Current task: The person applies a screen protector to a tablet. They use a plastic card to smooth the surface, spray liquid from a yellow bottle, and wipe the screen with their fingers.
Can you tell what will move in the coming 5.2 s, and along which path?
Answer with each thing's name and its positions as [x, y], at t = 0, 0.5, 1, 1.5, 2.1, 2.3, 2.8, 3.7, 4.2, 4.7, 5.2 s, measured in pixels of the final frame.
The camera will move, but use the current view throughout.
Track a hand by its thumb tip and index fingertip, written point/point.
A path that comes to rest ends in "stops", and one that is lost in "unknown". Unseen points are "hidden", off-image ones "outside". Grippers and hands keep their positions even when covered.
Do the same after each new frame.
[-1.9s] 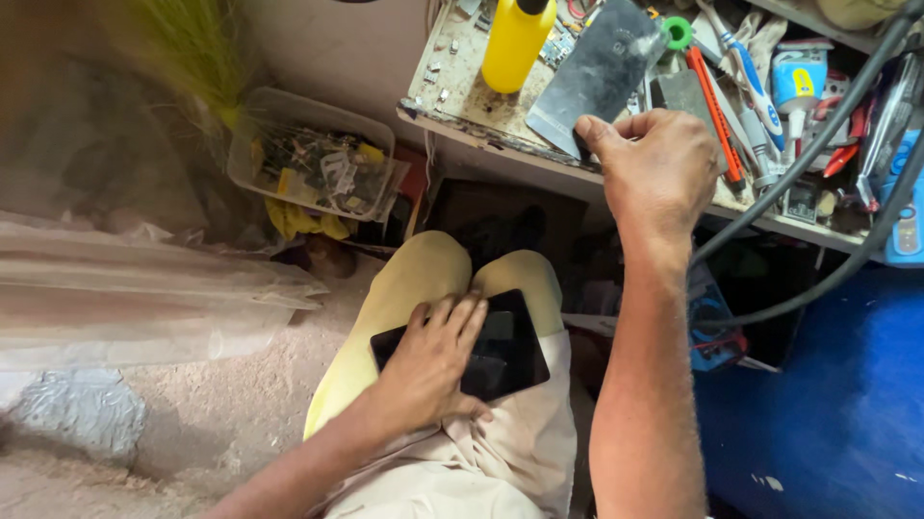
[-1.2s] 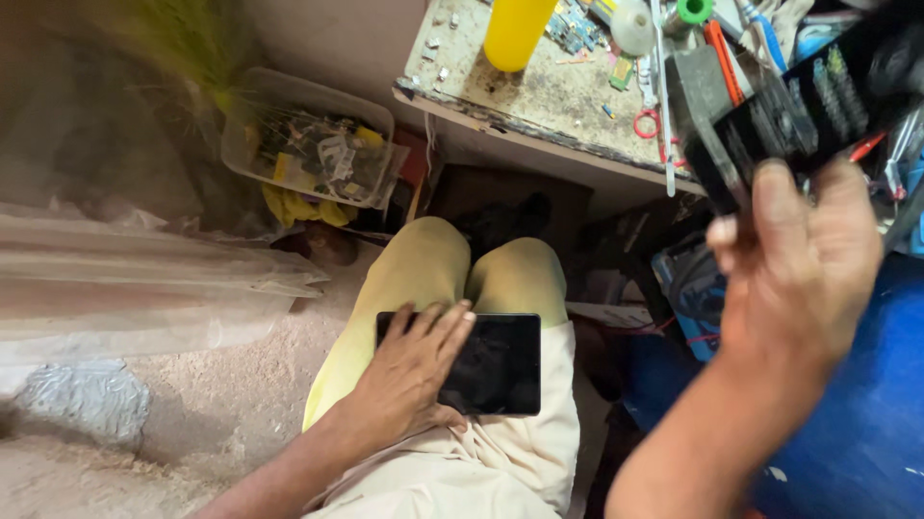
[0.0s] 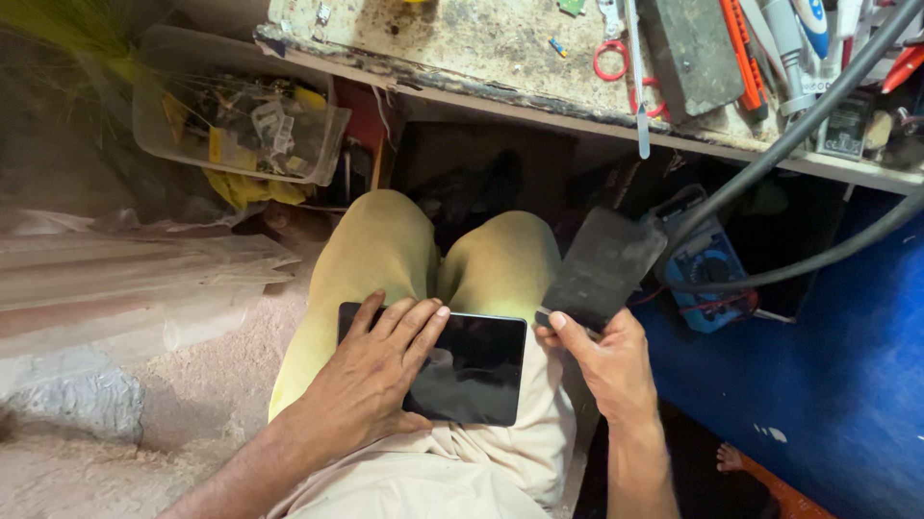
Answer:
thin dark plastic card: [602, 271] [588, 273] [578, 275] [550, 280] [566, 285] [564, 287] [546, 310] [504, 335] [499, 328] [562, 280] [578, 292]
right hand: [553, 316]/[553, 306] [548, 318]/[545, 311] [540, 319]/[538, 307] [531, 321]/[536, 305] [530, 322]/[535, 302] [534, 322]/[531, 303] [530, 323]/[530, 308] [538, 329]/[515, 306] [533, 331]/[512, 306] [529, 321]/[528, 315] [527, 339]/[528, 344]

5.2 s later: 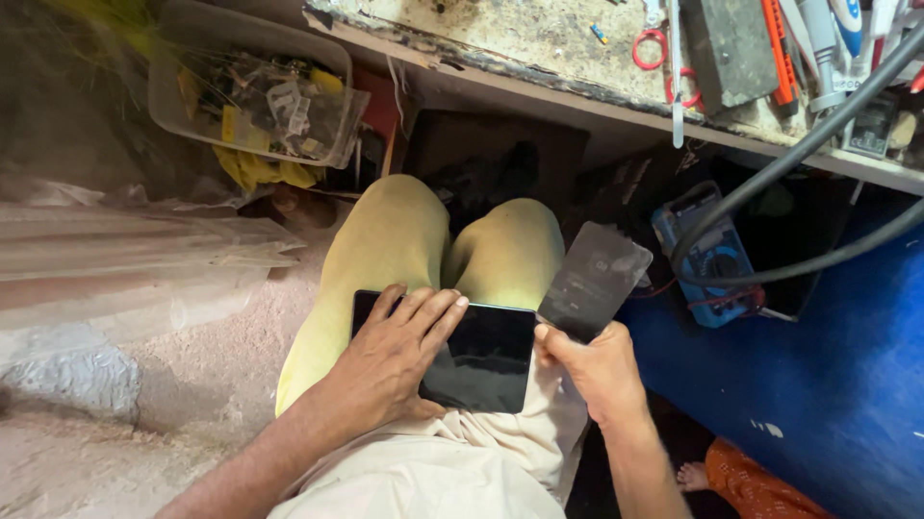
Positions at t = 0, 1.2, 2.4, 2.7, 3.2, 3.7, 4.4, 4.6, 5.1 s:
black tablet: [442, 352] [441, 344] [467, 318] [464, 319] [462, 318] [458, 319] [487, 348] [489, 365] [492, 371]
thin dark plastic card: [593, 283] [568, 349] [592, 370] [648, 361] [636, 325] [606, 318] [652, 296] [636, 281] [634, 316]
left hand: [436, 414]/[460, 296] [444, 406]/[461, 293] [492, 383]/[465, 277] [487, 385]/[466, 275] [485, 384]/[466, 274] [488, 382]/[467, 274] [516, 388]/[454, 276] [499, 372]/[449, 280] [487, 367]/[446, 290]
right hand: [540, 327]/[540, 332] [524, 397]/[526, 405] [531, 384]/[533, 386] [572, 365]/[565, 364] [570, 347]/[564, 353] [560, 348]/[564, 350] [579, 313]/[577, 314] [572, 309]/[571, 311] [562, 340]/[561, 344]

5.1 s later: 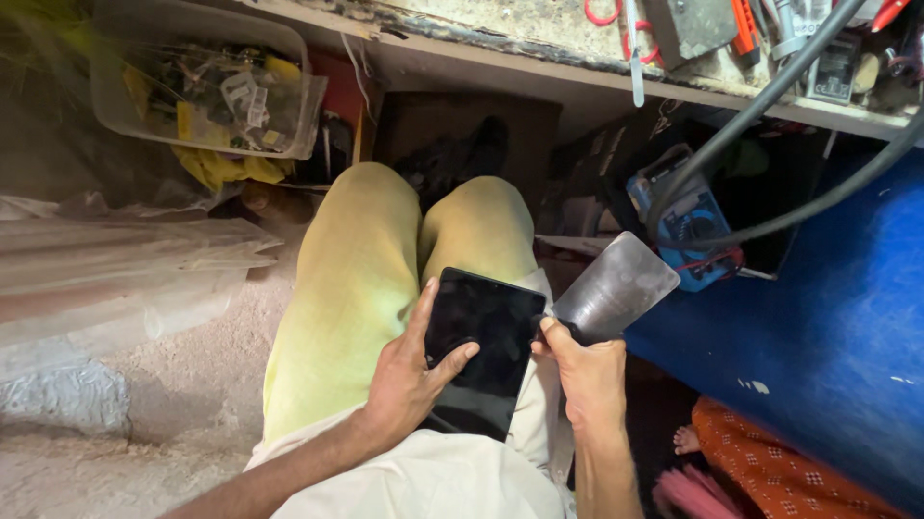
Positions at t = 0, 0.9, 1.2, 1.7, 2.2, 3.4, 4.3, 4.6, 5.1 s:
black tablet: [478, 356] [480, 358] [474, 360] [466, 369] [462, 374] [458, 374] [454, 365] [455, 367] [462, 366]
thin dark plastic card: [615, 290] [602, 313] [587, 299] [563, 337] [540, 361] [533, 420] [565, 357] [571, 317] [581, 260]
left hand: [473, 353]/[426, 279] [479, 334]/[447, 261] [524, 309]/[514, 283] [513, 316]/[515, 295] [509, 315]/[511, 292] [496, 320]/[493, 292] [493, 312]/[490, 281] [495, 315]/[494, 284] [501, 318]/[506, 289]
right hand: [546, 319]/[546, 323] [538, 343]/[540, 347] [541, 337]/[543, 351] [522, 364]/[532, 373] [511, 392]/[519, 389] [503, 452]/[516, 452] [512, 383]/[507, 412] [515, 344]/[511, 381] [527, 298]/[530, 318]

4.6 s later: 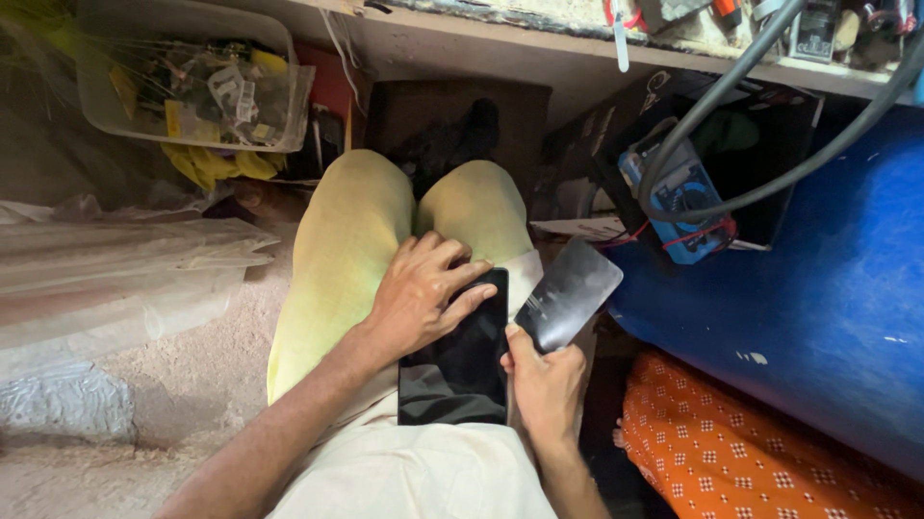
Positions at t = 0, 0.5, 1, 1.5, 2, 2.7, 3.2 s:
black tablet: [453, 350] [460, 348] [459, 347] [458, 348] [457, 359] [459, 362] [458, 368]
thin dark plastic card: [567, 297] [575, 240] [584, 224] [577, 225] [590, 240] [602, 308] [623, 280]
left hand: [491, 297]/[489, 266] [496, 300]/[501, 271] [499, 291]/[495, 264] [502, 292]/[490, 268] [498, 320]/[493, 282] [509, 340]/[510, 298] [515, 352]/[507, 311]
right hand: [513, 326]/[510, 363] [522, 280]/[527, 300] [524, 279]/[526, 279] [524, 277]/[516, 266] [527, 290]/[521, 285] [543, 319]/[533, 294] [542, 333]/[533, 316]

